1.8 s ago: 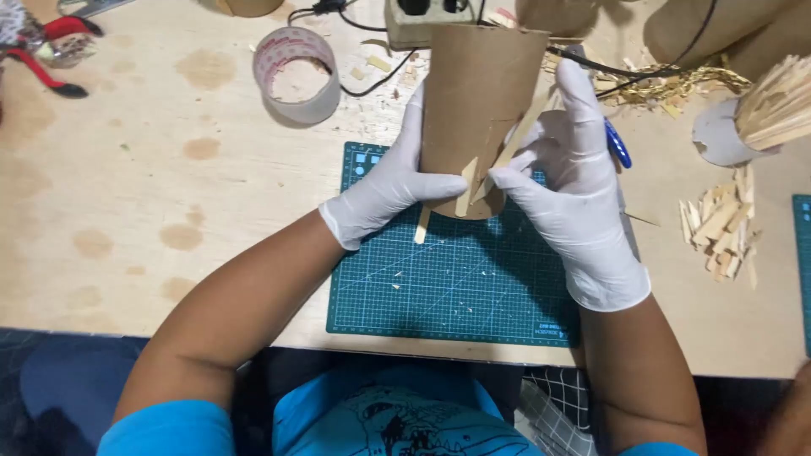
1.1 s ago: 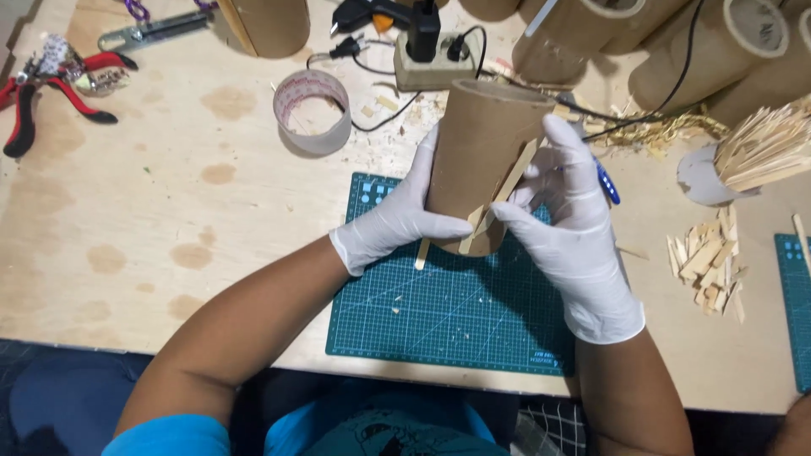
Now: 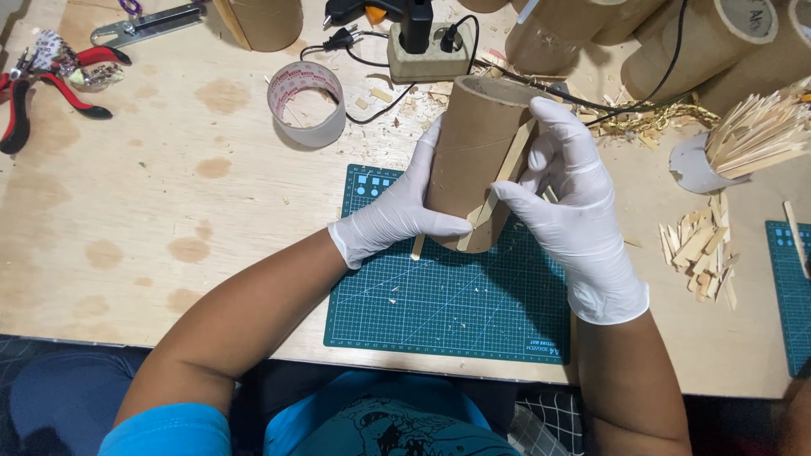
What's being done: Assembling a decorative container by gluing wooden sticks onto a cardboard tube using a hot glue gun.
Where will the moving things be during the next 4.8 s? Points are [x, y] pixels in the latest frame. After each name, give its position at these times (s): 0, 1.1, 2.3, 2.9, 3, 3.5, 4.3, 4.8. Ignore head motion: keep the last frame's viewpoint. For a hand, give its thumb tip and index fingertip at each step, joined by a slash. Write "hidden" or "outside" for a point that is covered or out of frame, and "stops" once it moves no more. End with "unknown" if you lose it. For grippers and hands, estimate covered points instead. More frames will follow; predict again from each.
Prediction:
long pointed wooden stick: [509, 165] [509, 161] [507, 158] [495, 158] [494, 160] [496, 175] stops
left hand: [470, 226]/[447, 112] [471, 225]/[449, 111] [472, 226]/[449, 111] [469, 232]/[446, 113] [468, 232]/[447, 111] [468, 243]/[454, 117] [473, 231]/[457, 120] [471, 231]/[454, 121]
right hand: [493, 186]/[536, 106] [496, 184]/[535, 102] [489, 183]/[532, 104] [512, 168]/[527, 137] [496, 180]/[518, 135] [468, 212]/[502, 151] stops

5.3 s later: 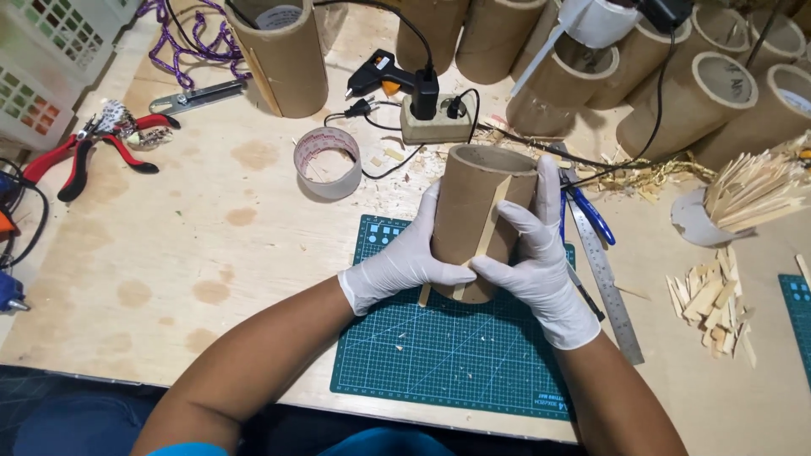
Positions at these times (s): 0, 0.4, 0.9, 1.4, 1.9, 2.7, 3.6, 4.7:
brown cardboard tube: [482, 222] [475, 219] [418, 160] [447, 192] [451, 195] stops
long pointed wooden stick: [492, 220] [481, 215] [411, 147] [452, 184] [457, 182] stops
black hot glue gun with long glue stick: [663, 13] [663, 13] [663, 13] outside [644, 48] [540, 240] [504, 237] [508, 262]
left hand: [474, 281]/[456, 178] [467, 273]/[449, 174] [432, 208]/[403, 128] [441, 235]/[426, 153] [447, 234]/[431, 158] [449, 240]/[432, 158] stops
right hand: [466, 263]/[500, 206] [508, 243]/[522, 191] [542, 212]/[539, 161] [639, 44]/outside [658, 103]/[652, 102] [520, 288]/[512, 264] [501, 279]/[490, 282] [509, 298]/[511, 280]

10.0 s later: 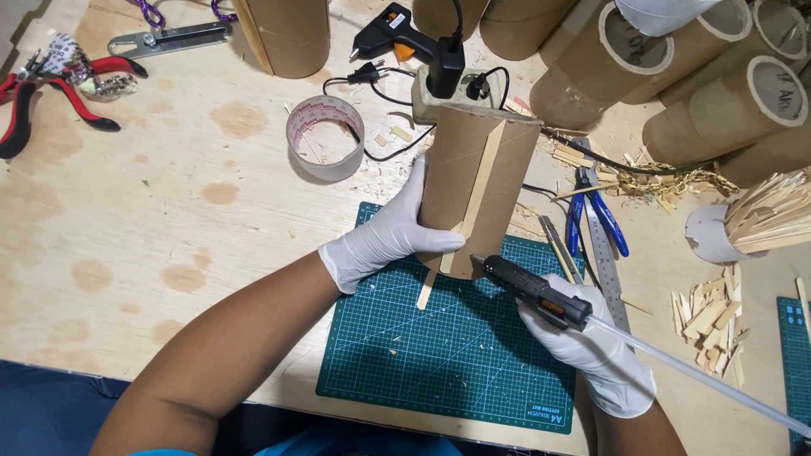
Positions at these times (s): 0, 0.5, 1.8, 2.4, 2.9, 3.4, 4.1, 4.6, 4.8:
black hot glue gun with long glue stick: [537, 291] [537, 292] [529, 310] outside outside outside outside outside outside
left hand: [463, 252]/[450, 149] [464, 250]/[450, 148] [471, 241]/[449, 148] [466, 233]/[455, 144] [463, 228]/[451, 143] [467, 247]/[458, 150] [469, 244]/[460, 151] [468, 242]/[458, 147] [465, 236]/[456, 148]
right hand: [517, 306]/[522, 300] [518, 308]/[523, 303] [535, 321]/[536, 321] [713, 127]/[700, 123] [730, 28]/[725, 42] [449, 298]/[435, 295] [671, 186]/[665, 170] [690, 61]/[713, 39] [756, 40]/[758, 24]

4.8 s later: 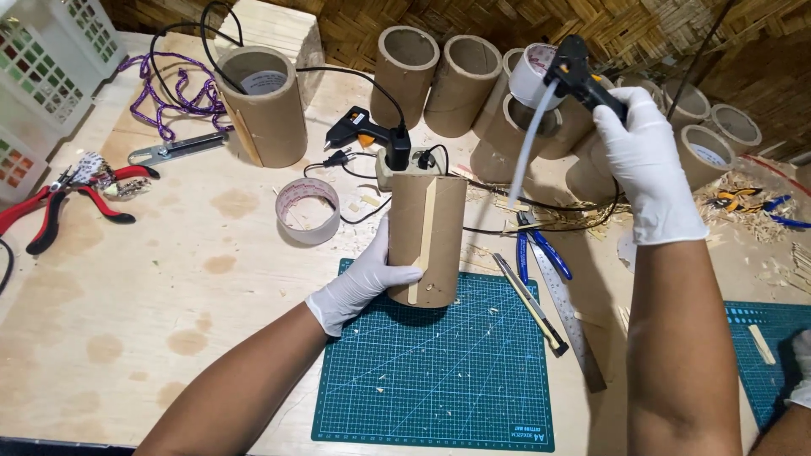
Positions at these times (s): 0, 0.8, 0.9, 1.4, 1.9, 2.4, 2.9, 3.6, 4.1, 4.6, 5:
short pointed wooden stick: hidden hidden hidden hidden [473, 262] [467, 271] [447, 280] [440, 281] stops
black hot glue gun with long glue stick: [578, 76] [595, 54] [586, 48] [562, 72] stops
left hand: [423, 270]/[411, 206] [422, 271]/[410, 206] [428, 280]/[409, 203] [423, 271]/[411, 207] [434, 283]/[414, 207] [434, 286]/[412, 206] [434, 284]/[416, 208] [435, 284]/[414, 207] [433, 285]/[413, 206] [425, 270]/[414, 203] [425, 267]/[415, 201]
right hand: [603, 109]/[604, 99] [608, 93]/[611, 89] [594, 82]/[603, 80] [589, 200]/[568, 140] [491, 270]/[482, 251] [466, 294]/[475, 297] [451, 304]/[454, 300] [437, 303]/[439, 312] [440, 307]/[439, 310] stops

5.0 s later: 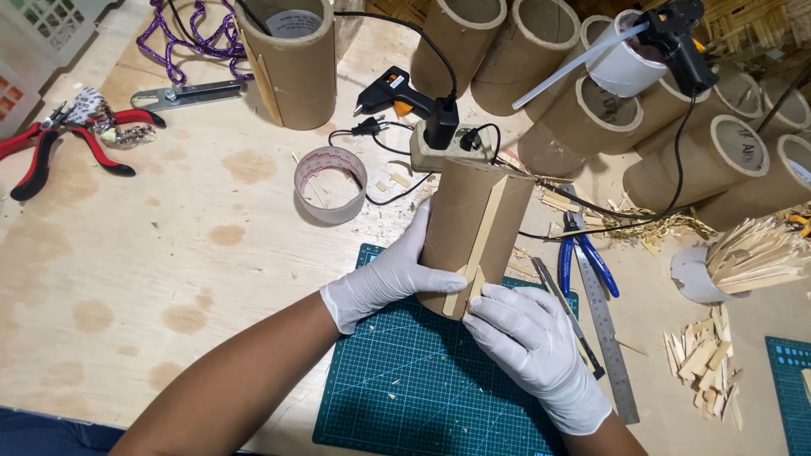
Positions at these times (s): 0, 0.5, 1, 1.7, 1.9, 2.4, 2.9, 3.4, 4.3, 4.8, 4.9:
brown cardboard tube: [473, 238] [476, 238] [479, 235] [480, 236] [481, 238] [479, 240] [477, 247] [470, 267] [482, 243] stops
long pointed wooden stick: [488, 227] [487, 226] [491, 224] [489, 225] [489, 228] [490, 231] [488, 242] [483, 257] [493, 236] [486, 238] [484, 234]
short pointed wooden stick: [475, 290] [474, 289] [476, 294] [475, 298] [475, 301] [473, 305] [475, 304] [477, 299] [472, 307] stops
left hand: [466, 279]/[456, 191] [462, 280]/[452, 192] [471, 296]/[452, 194] [466, 298]/[448, 196] [470, 300]/[451, 195] [469, 304]/[449, 198] [468, 293]/[449, 203] [467, 289]/[458, 229] [468, 295]/[455, 202] [465, 314]/[453, 193] [465, 312]/[449, 192]
right hand: [473, 323]/[467, 320] [474, 324]/[466, 321] [469, 332]/[465, 329] [466, 322]/[495, 274] [465, 320]/[492, 277] [464, 320]/[487, 283] [464, 320]/[486, 284] [482, 322]/[501, 282] [459, 324]/[487, 285] [478, 314]/[493, 282] [477, 312]/[493, 280]

